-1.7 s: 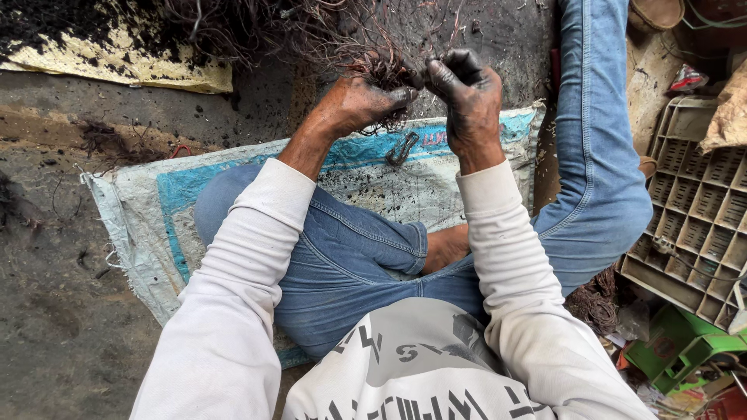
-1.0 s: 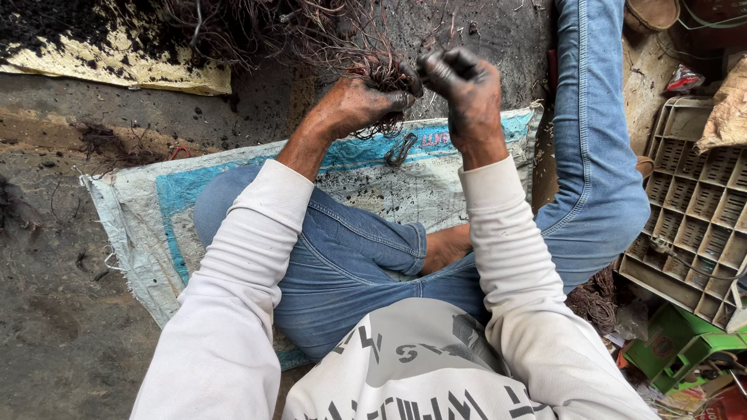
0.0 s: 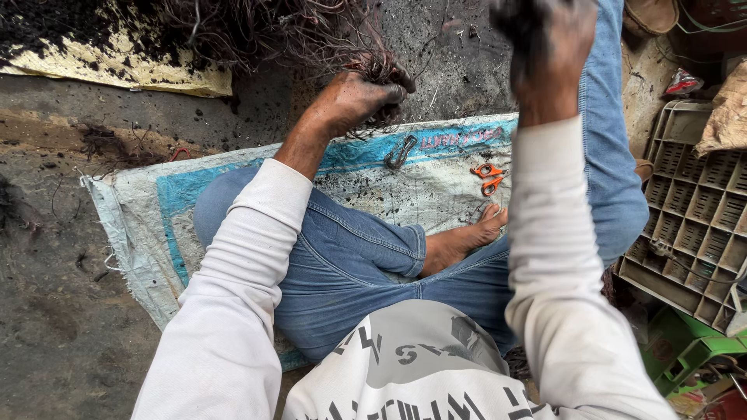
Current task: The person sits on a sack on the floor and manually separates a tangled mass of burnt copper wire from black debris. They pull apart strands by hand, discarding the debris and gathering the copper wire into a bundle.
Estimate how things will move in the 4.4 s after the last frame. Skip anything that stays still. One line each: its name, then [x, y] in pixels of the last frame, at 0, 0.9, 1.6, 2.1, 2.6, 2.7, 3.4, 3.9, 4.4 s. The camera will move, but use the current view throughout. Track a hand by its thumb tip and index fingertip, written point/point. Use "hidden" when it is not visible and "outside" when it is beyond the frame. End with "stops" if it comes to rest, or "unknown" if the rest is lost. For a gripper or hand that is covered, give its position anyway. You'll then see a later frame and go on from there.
tangled burnt copper wire bundle: [376, 70] [379, 71] [384, 72] [380, 73] [387, 72] [386, 73] [365, 88] [382, 93] [385, 97]
left hand: [396, 95]/[392, 100] [402, 93]/[400, 92] [395, 101]/[395, 108] [393, 100]/[390, 105] [408, 101]/[408, 81] [405, 102]/[407, 79] [384, 105]/[383, 101] [402, 122]/[387, 85] [389, 91]/[384, 65]
right hand: outside [393, 152]/[390, 132] unknown

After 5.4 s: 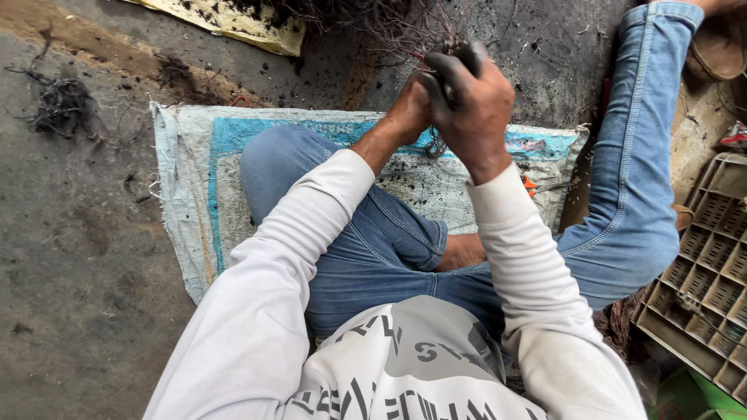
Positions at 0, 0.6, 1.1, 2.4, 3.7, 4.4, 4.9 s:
tangled burnt copper wire bundle: [426, 56] [448, 79] [451, 71] [455, 80] [449, 69] [445, 71] [442, 65]
left hand: [456, 90]/[461, 78] [456, 71]/[457, 71] [464, 78]/[458, 60] [470, 92]/[480, 82] [459, 87]/[470, 85] [432, 103]/[462, 79] [451, 94]/[461, 79]
right hand: [424, 77]/[433, 60] [480, 111]/[483, 103] [452, 139]/[457, 130] [451, 6]/outside [474, 147]/[463, 114] [551, 56]/[553, 43] unknown

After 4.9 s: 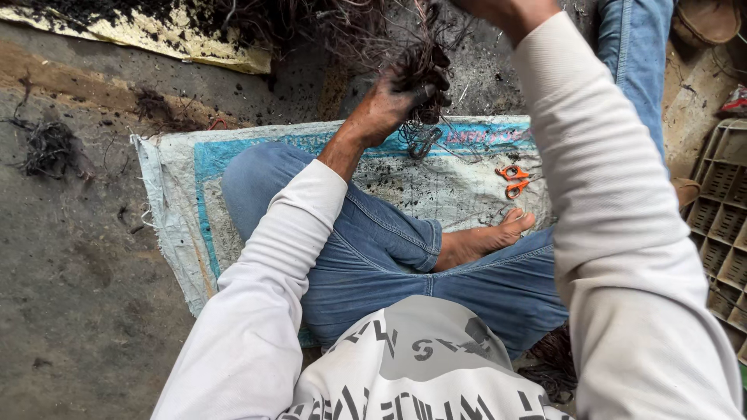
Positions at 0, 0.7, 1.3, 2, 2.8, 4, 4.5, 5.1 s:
left hand: [427, 96]/[435, 80] [430, 83]/[435, 73] [434, 91]/[430, 81] [437, 93]/[438, 72] [428, 85]/[430, 83] [431, 96]/[388, 69] [432, 91]/[426, 70] [432, 93]/[432, 74]

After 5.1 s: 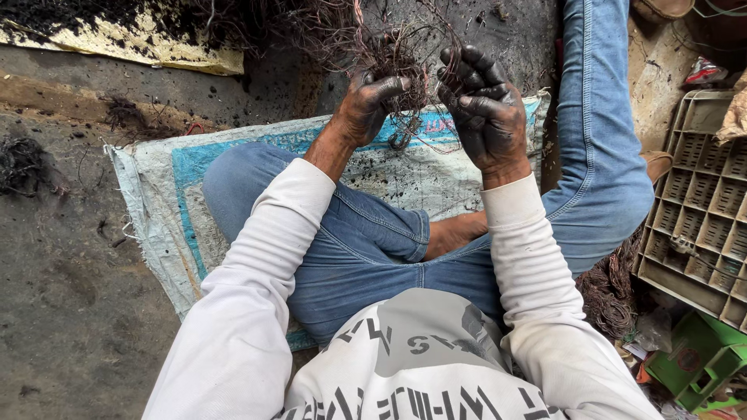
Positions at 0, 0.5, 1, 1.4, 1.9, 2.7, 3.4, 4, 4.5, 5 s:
left hand: [404, 85]/[403, 66] [411, 88]/[410, 63] [423, 95]/[390, 56] [424, 92]/[409, 65] [418, 87]/[396, 58] [423, 87]/[396, 54] [416, 84]/[377, 56] [420, 85]/[391, 65] [421, 87]/[377, 66] [420, 87]/[386, 63]
right hand: [466, 98]/[469, 49] [432, 124]/[414, 103] [420, 28]/[416, 27] [428, 38]/[444, 4] [432, 29]/[428, 24] [435, 29]/[447, 12] [467, 28]/[463, 18] [433, 40]/[427, 34] [433, 39]/[437, 34] [428, 47]/[439, 19]

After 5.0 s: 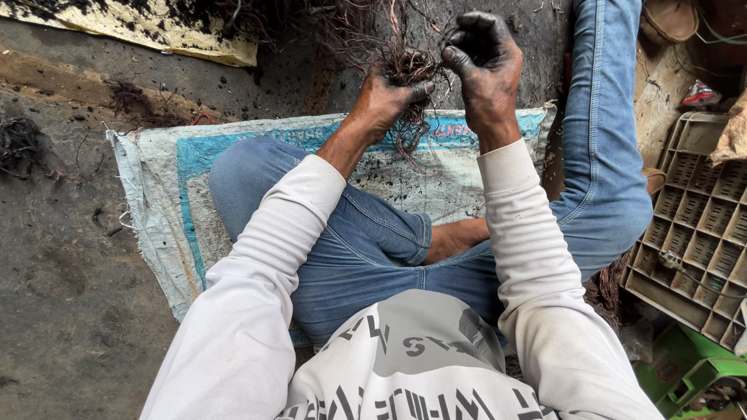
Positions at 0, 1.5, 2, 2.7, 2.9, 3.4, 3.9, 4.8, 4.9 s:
tangled burnt copper wire bundle: [407, 68] [412, 72] [413, 76] [416, 76] stops
left hand: [432, 91]/[398, 64] [437, 94]/[413, 72] [436, 96]/[409, 71] [435, 99]/[414, 75] [436, 101]/[410, 75] [436, 103]/[427, 81] [432, 101]/[413, 75] stops
right hand: [446, 52]/[460, 25] [440, 20]/[436, 23] [438, 19]/[435, 16] [437, 9]/outside outside [421, 1]/outside [423, 23]/[431, 11] [420, 9]/[428, 11] [427, 9]/[426, 5]

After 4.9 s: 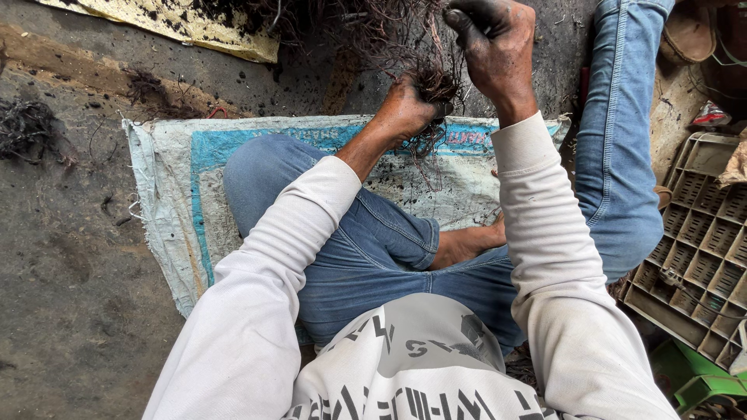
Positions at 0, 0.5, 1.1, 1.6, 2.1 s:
left hand: [450, 108]/[426, 80] [443, 110]/[429, 86] [450, 106]/[429, 83] [434, 108]/[417, 80] [436, 108]/[418, 81]
right hand: [452, 12]/[452, 8] [442, 49]/[451, 34] [455, 25]/[450, 20] [448, 21]/[462, 30] [442, 53]/[451, 38]

